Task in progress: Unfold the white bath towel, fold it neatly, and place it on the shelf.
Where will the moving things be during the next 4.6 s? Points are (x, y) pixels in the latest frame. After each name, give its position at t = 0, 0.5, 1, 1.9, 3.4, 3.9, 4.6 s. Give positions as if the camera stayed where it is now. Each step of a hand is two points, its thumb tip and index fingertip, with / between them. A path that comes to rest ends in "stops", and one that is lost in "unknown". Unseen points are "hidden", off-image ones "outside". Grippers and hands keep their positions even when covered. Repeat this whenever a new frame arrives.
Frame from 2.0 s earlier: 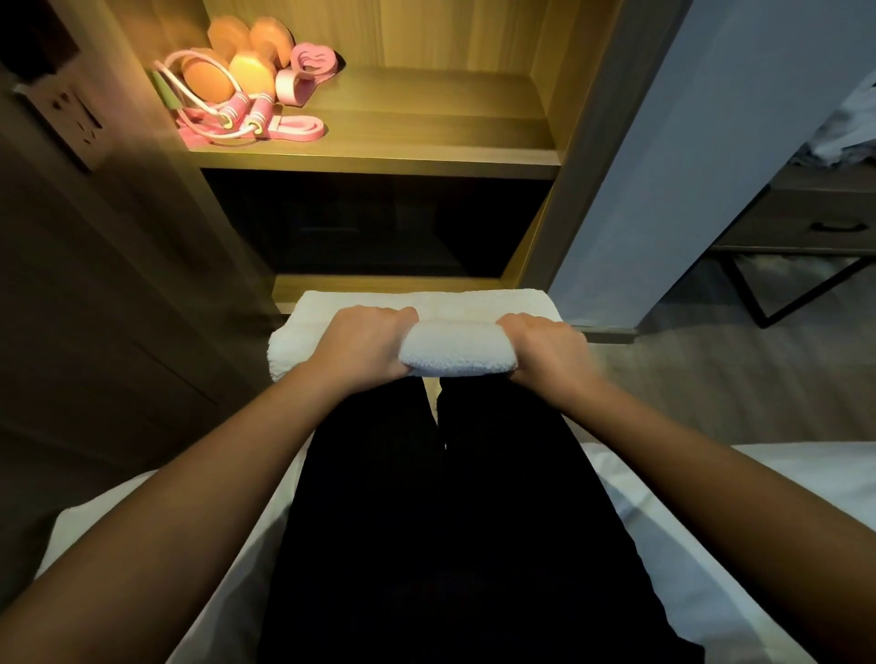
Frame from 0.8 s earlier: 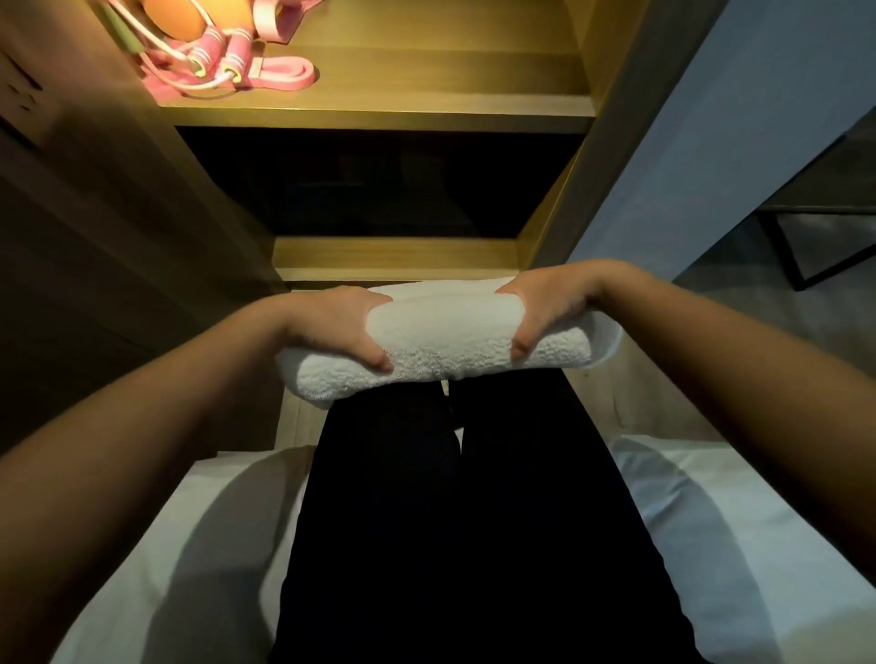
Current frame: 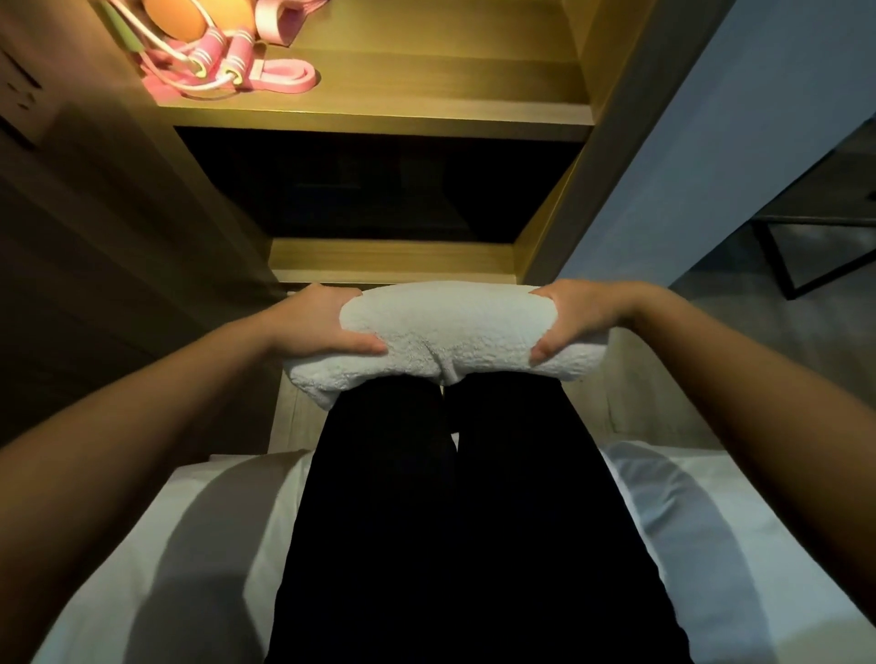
white bath towel: (446, 333) (442, 347) (446, 364) (439, 371) (466, 37) (463, 55) (465, 37)
left hand: (388, 346)/(378, 324) (349, 416)/(344, 361) (423, 330)/(410, 337) (462, 339)/(454, 295) (331, 26)/(330, 39) (345, 47)/(338, 53) (429, 100)/(428, 48)
right hand: (531, 361)/(516, 330) (538, 395)/(531, 340) (470, 328)/(480, 329) (492, 339)/(486, 302) (595, 48)/(599, 67) (562, 59)/(588, 62) (503, 99)/(493, 46)

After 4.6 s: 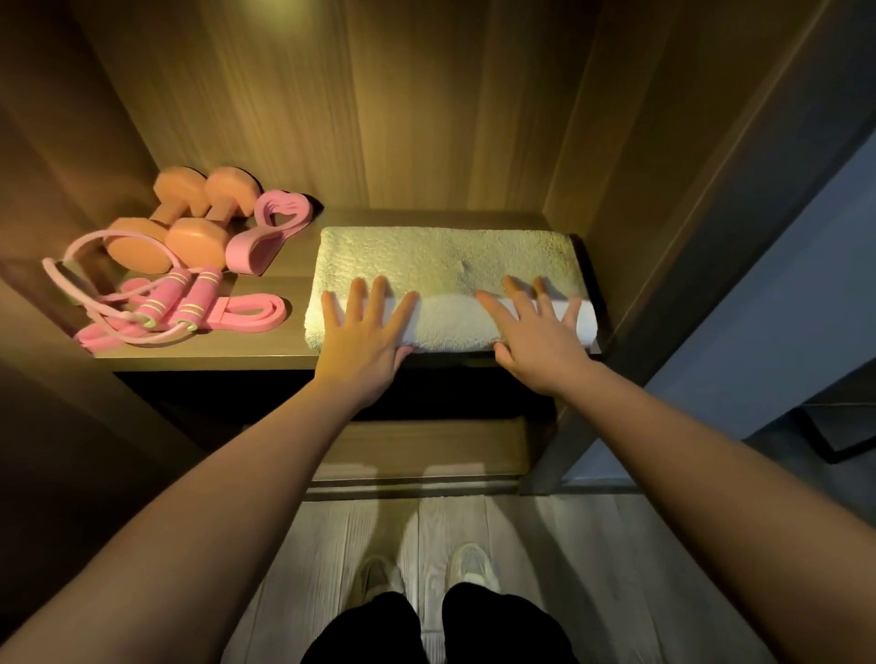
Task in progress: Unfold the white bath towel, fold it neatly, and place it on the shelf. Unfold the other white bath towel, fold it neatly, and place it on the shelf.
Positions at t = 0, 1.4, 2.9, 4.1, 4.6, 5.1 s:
white bath towel: (449, 288) (454, 208) (468, 178) (468, 178) hidden hidden
left hand: (411, 341)/(408, 290) (443, 257)/(423, 191) (427, 305)/(420, 249) outside outside outside
right hand: (496, 336)/(480, 285) (456, 206)/(452, 186) (519, 305)/(500, 256) outside outside outside

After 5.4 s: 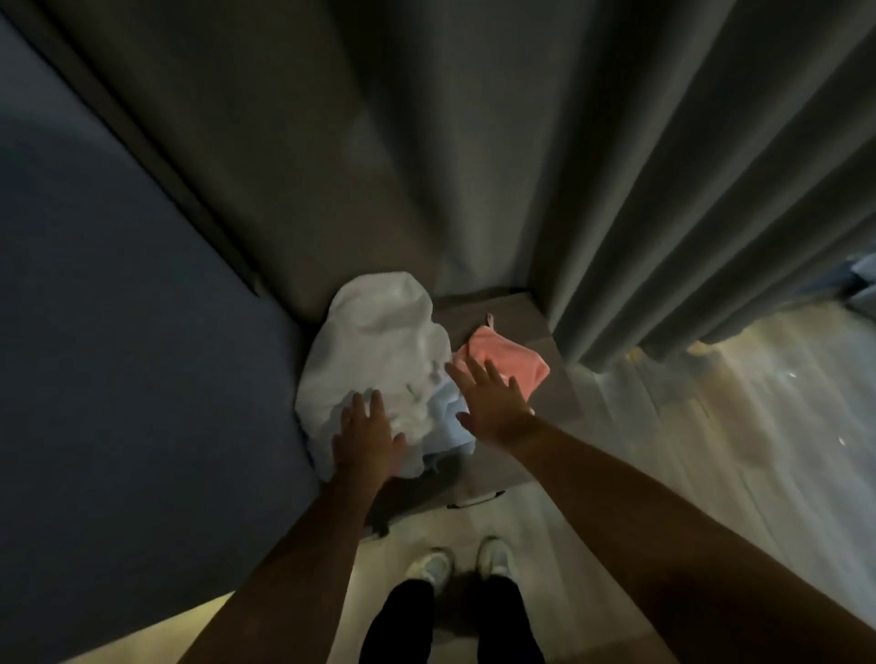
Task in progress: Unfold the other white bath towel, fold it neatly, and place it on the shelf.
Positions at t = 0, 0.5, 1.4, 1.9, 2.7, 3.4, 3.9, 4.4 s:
white bath towel with gold logo: (375, 363) (388, 373) (302, 326) (314, 572) outside outside outside outside
left hand: (403, 430)/(373, 389) (375, 375)/(366, 363) unknown
right hand: (453, 411)/(447, 360) (430, 378)/(408, 330) (290, 140)/(264, 26) (298, 292)/(232, 75) unknown

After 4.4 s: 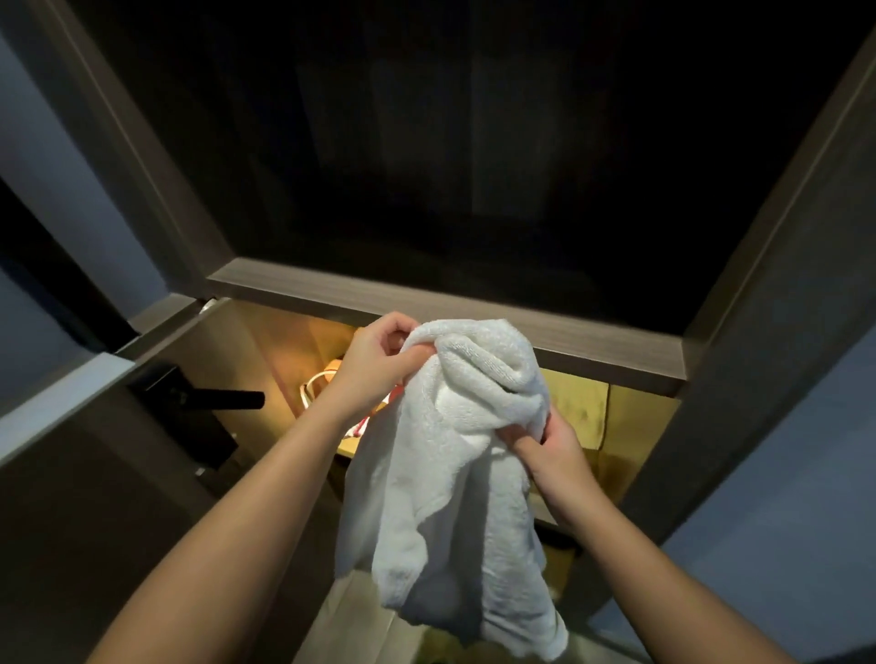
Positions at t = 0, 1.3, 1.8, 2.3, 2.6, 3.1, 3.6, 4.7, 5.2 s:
white bath towel with gold logo: (452, 479) outside outside outside outside outside outside outside outside
left hand: (439, 349)/(433, 340) outside outside outside outside outside outside outside outside
right hand: (493, 420)/(503, 387) outside outside outside outside outside outside outside outside

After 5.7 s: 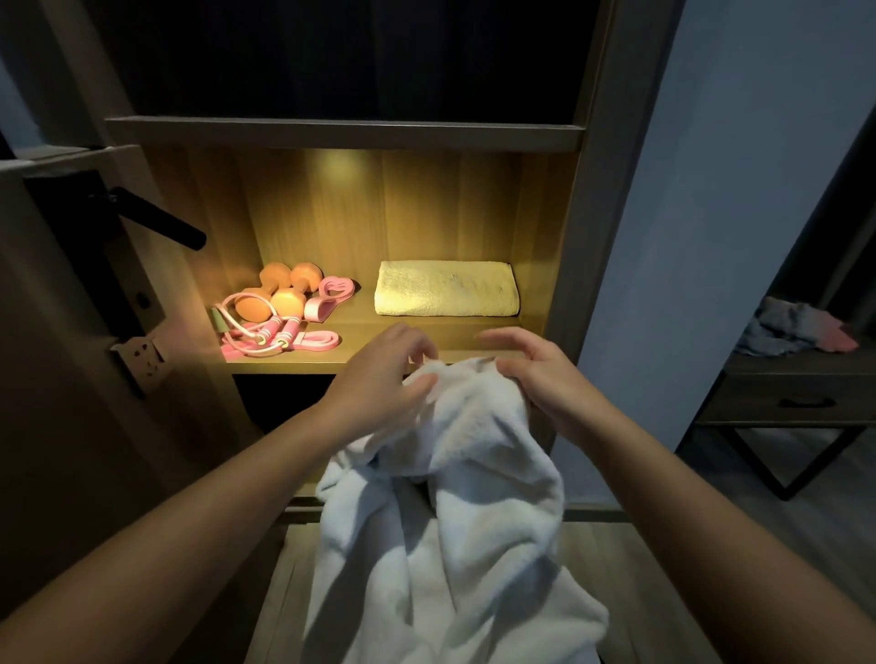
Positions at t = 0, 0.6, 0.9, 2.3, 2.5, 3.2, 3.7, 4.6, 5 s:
white bath towel with gold logo: (445, 513) (461, 546) (458, 544) (437, 482) (434, 468) (442, 441) (442, 347) (427, 394) (443, 413)
left hand: (438, 372)/(438, 363) (521, 454)/(499, 444) (423, 423)/(438, 431) (411, 387)/(408, 407) (419, 343)/(408, 374) (335, 330)/(353, 344) (358, 116)/(347, 113) (350, 257)/(343, 237) (452, 292)/(474, 270)
right hand: (497, 362)/(472, 346) (490, 369)/(483, 360) (508, 376)/(502, 382) (552, 337)/(548, 354) (492, 349)/(502, 364) (539, 317)/(542, 344) (519, 151)/(501, 171) (475, 265)/(466, 255) (454, 276)/(459, 264)

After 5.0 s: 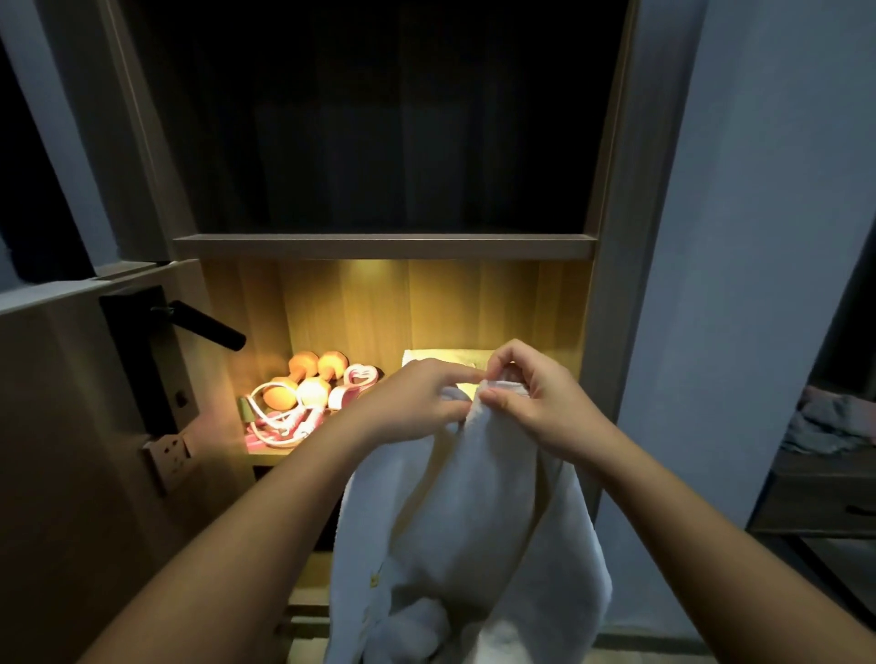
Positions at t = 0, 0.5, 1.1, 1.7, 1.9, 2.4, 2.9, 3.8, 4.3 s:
white bath towel with gold logo: (468, 534) (468, 525) (453, 534) (449, 520) (447, 520) (416, 490) (440, 538) (405, 529) (447, 575)
left hand: (476, 401)/(498, 378) (428, 370)/(442, 367) (489, 412)/(478, 413) (477, 378)/(459, 385) (449, 364)/(439, 383) (370, 304)/(356, 312) (490, 400)/(475, 403) (396, 376)/(379, 367) (486, 425)/(478, 418)
right hand: (478, 388)/(483, 377) (499, 407)/(511, 427) (498, 376)/(497, 404) (479, 357)/(478, 378) (482, 357)/(483, 378) (524, 354)/(520, 371) (487, 385)/(481, 399) (540, 391)/(526, 411) (501, 410)/(489, 429)

